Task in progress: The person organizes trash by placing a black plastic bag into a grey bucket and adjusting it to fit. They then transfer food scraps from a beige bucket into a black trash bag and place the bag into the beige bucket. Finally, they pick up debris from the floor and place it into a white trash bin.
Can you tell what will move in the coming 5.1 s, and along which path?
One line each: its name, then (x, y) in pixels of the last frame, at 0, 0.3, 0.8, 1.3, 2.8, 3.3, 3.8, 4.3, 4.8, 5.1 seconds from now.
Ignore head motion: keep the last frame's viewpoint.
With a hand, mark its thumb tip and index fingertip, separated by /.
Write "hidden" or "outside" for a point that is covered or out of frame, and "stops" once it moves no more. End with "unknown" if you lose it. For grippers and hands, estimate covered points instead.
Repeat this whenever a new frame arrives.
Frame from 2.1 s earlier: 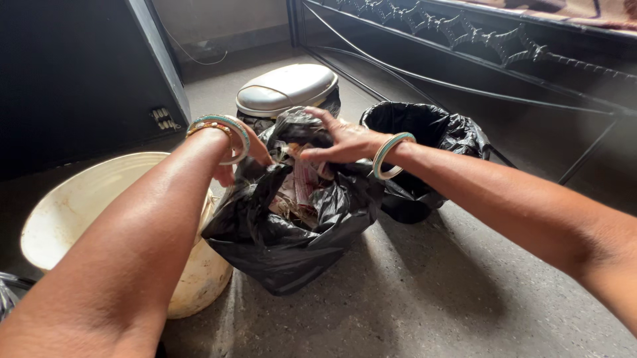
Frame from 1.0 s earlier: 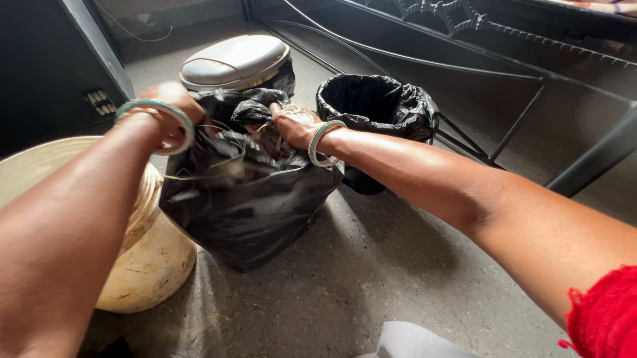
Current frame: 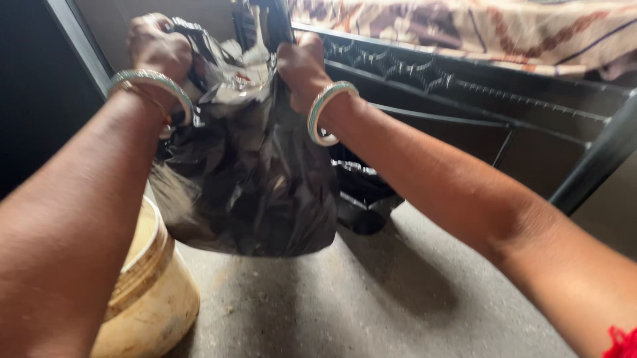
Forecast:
full black trash bag: (247, 159) (244, 137) (159, 84) (79, 132) (87, 170) (82, 172) (86, 168) (101, 171) (90, 169) (96, 164)
left hand: (174, 46)/(183, 42) outside outside outside outside outside outside outside outside outside
right hand: (282, 51)/(285, 50) (273, 12)/(273, 9) outside outside (120, 107)/(142, 140) (137, 134)/(157, 157) (140, 120)/(143, 151) (174, 130)/(139, 162) (176, 137)/(171, 163) (158, 116)/(134, 148)

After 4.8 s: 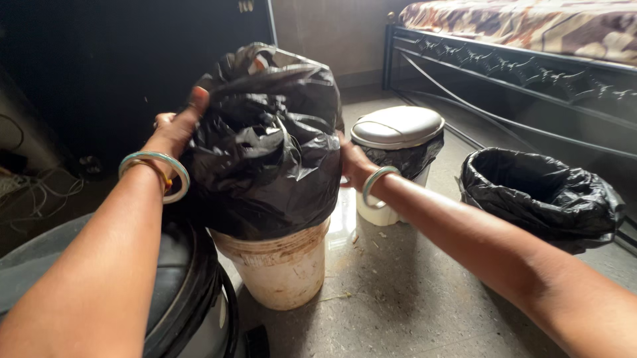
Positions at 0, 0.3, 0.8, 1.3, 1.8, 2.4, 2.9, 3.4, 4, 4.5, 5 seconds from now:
full black trash bag: (264, 147) (269, 144) (274, 136) (277, 189) stops
bunch of stems and scraps: hidden hidden hidden (365, 239) (365, 239) (365, 239) (365, 239) (365, 239) (365, 239) (366, 246) (364, 254)
left hand: (202, 91)/(175, 117) (217, 97)/(182, 122) (224, 99)/(221, 111) (323, 30)/(290, 12) (377, 156)/(371, 160) (347, 215)/(336, 208) (340, 232)/(318, 225) (328, 225)/(310, 218) (336, 219)/(327, 209) (349, 245)/(344, 230) (343, 262)/(342, 254)
right hand: (339, 134)/(324, 154) (337, 114)/(309, 137) (329, 133)/(315, 138) (361, 125)/(357, 140) (391, 158)/(386, 168) (388, 192)/(384, 189) (376, 236)/(382, 222) (357, 232)/(360, 215) (338, 215)/(339, 201) (355, 243)/(347, 227) (363, 284)/(355, 261)

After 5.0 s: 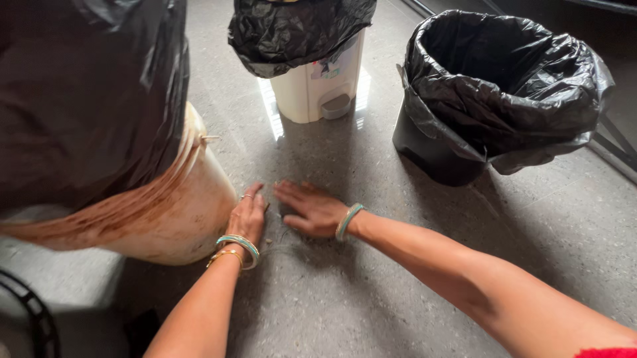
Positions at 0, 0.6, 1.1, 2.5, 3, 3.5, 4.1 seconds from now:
bunch of stems and scraps: (284, 184) (283, 196) (283, 196) (283, 198) (298, 195) (271, 201) (272, 221)
left hand: (258, 197)/(260, 186) (228, 204)/(241, 199) (222, 202)/(229, 196) (266, 186)/(277, 193) (271, 183)/(290, 192) (262, 194)/(272, 190) (255, 213)/(269, 212)
right hand: (285, 223)/(274, 193) (265, 265)/(256, 223) (232, 266)/(232, 220) (296, 203)/(292, 202) (298, 184)/(297, 179) (294, 186)/(289, 181) (312, 210)/(309, 206)

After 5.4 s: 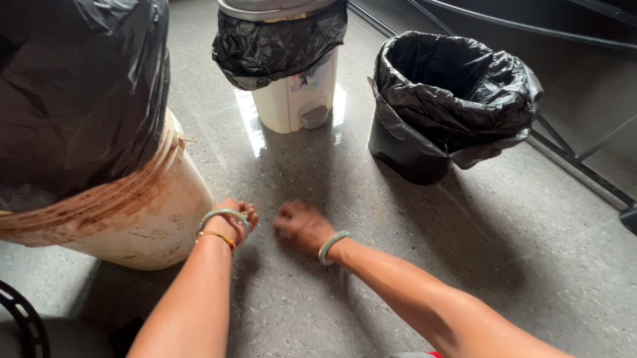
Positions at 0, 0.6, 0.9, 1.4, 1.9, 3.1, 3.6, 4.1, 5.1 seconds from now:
bunch of stems and scraps: (247, 213) (261, 209) (260, 217) (271, 218) (273, 222) hidden outside hidden hidden
left hand: (234, 203)/(243, 204) (253, 204)/(259, 202) (250, 209)/(259, 208) (263, 209)/(270, 210) (265, 214)/(273, 216) outside outside outside outside
right hand: (280, 242)/(278, 229) (301, 193)/(281, 185) (308, 202)/(293, 202) (308, 216)/(302, 213) (297, 209)/(295, 207) outside outside outside outside

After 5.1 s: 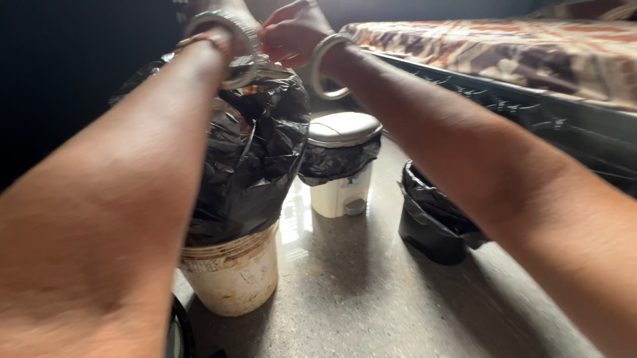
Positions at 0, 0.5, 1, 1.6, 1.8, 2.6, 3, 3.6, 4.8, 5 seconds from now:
white pedal bin with grey lid: (340, 164) (340, 164) (340, 164) (339, 168) (338, 173) (345, 188) (346, 193) (339, 199) (334, 205) (334, 204)
black pedal bin liner: (338, 161) (338, 161) (338, 161) (341, 150) (335, 157) (345, 170) (353, 166) (343, 176) (333, 181) (334, 179)
left hand: (261, 36)/(236, 22) (335, 99)/(328, 86) (319, 161)/(306, 140) (300, 118)/(295, 112) (303, 101)/(295, 96) (294, 112)/(277, 82) (307, 138)/(302, 98) (310, 160)/(312, 139) (314, 159)/(312, 144) (313, 160)/(312, 145)
right hand: (261, 32)/(259, 31) (323, 94)/(329, 100) (331, 162)/(324, 158) (341, 164)/(328, 150) (344, 186)/(334, 168) (341, 207)/(329, 203) (337, 176)/(318, 171) (350, 211)/(325, 208) (325, 219)/(322, 216) (340, 197)/(338, 192)

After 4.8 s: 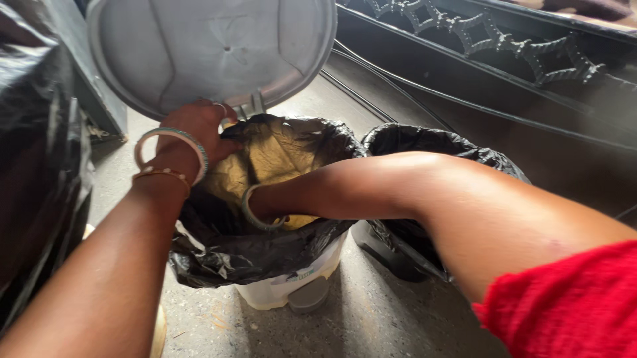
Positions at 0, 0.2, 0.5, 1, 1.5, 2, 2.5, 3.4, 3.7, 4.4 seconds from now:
white pedal bin with grey lid: (274, 227) (273, 228) (274, 225) (273, 224) (274, 231) (269, 229) (268, 232) (268, 237) (266, 243) (272, 246)
black pedal bin liner: (264, 201) (263, 202) (264, 202) (262, 202) (260, 209) (258, 209) (257, 215) (259, 222) (254, 227) (259, 223)
left hand: (236, 149)/(230, 121) (234, 152)/(231, 123) (237, 152)/(232, 122) (220, 131)/(217, 129) (244, 142)/(209, 119) (227, 142)/(204, 136) (242, 137)/(217, 113) outside/(151, 19) outside/(171, 5) outside
right hand: (266, 240)/(263, 229) (285, 205)/(284, 193) (328, 191)/(331, 180) (243, 217)/(253, 219) (255, 243)/(251, 233) (282, 200)/(249, 173) (277, 177)/(263, 159) (283, 157)/(273, 145) (284, 151)/(276, 140) (297, 152)/(287, 142)

